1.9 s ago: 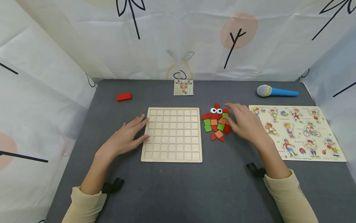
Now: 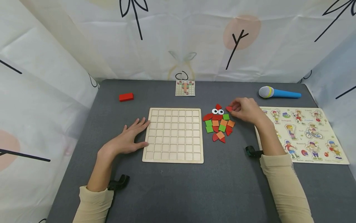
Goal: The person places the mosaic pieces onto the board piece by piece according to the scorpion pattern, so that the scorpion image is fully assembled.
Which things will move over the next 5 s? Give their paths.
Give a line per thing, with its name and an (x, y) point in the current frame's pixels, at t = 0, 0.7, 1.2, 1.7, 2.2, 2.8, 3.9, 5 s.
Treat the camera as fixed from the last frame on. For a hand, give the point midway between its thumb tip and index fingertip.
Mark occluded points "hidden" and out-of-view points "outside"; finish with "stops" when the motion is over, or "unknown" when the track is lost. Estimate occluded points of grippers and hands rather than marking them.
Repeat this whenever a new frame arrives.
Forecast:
red quarter-circle tile: (229, 109) (203, 116) (196, 120) stops
green square tile: (209, 123) (209, 123) (209, 123) (209, 123) (209, 123) (209, 123) (200, 121) (189, 119)
right hand: (230, 110) (204, 117) (196, 120) (194, 118) (197, 119) (210, 122) (200, 123) (187, 121)

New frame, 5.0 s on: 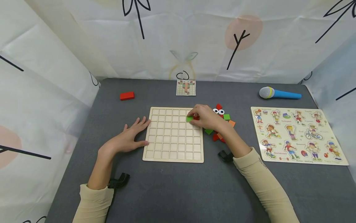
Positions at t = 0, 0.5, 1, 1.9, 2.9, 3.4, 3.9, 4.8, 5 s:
red quarter-circle tile: (219, 107) (219, 107) (219, 107) (219, 104) (214, 103) (196, 110) (190, 113) stops
right hand: (188, 120) (195, 116) (215, 107) (218, 106) (214, 105) (195, 112) (189, 113) (197, 108) (207, 106)

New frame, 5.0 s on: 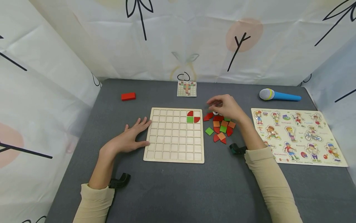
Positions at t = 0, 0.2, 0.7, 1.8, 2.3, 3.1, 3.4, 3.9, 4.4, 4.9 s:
round white eye tile: hidden hidden (222, 112) (208, 111) (188, 116) (184, 113) stops
right hand: (208, 107) (216, 109) (220, 111) (207, 112) (187, 116) (182, 113) (182, 112) (181, 112) (186, 111) (206, 110)

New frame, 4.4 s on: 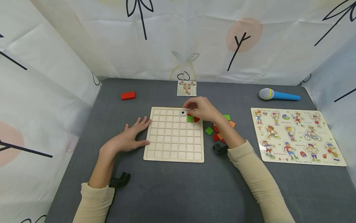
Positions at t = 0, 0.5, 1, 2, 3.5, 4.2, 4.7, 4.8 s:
red quarter-circle tile: (210, 115) (210, 115) (210, 115) (204, 116) (182, 119) stops
right hand: (186, 110) (206, 110) (208, 116) (202, 118) (182, 120) (201, 117) (209, 119) (210, 120)

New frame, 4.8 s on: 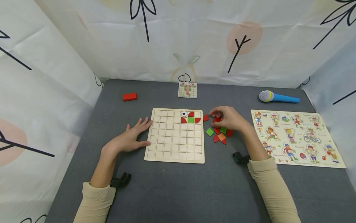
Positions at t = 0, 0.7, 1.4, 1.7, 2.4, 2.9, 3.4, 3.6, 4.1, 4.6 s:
orange square tile: hidden (218, 125) (217, 128) (214, 126) (186, 119) (177, 119) stops
right hand: (210, 121) (216, 127) (217, 129) (214, 128) (185, 120) (176, 120) (182, 119) (191, 119) (214, 119) (216, 120)

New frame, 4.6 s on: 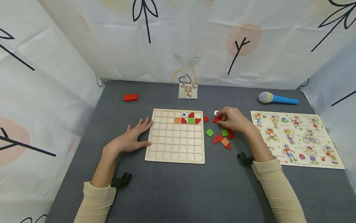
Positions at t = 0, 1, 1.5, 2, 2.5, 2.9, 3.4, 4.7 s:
red quarter-circle tile: (216, 120) (187, 116) (172, 119) stops
green square tile: (210, 133) (210, 133) (210, 133) (210, 133) (210, 133) (210, 133) (209, 132) (188, 123)
right hand: (216, 121) (186, 118) (171, 119) (169, 121) (173, 121) (189, 120) (206, 130) (186, 124)

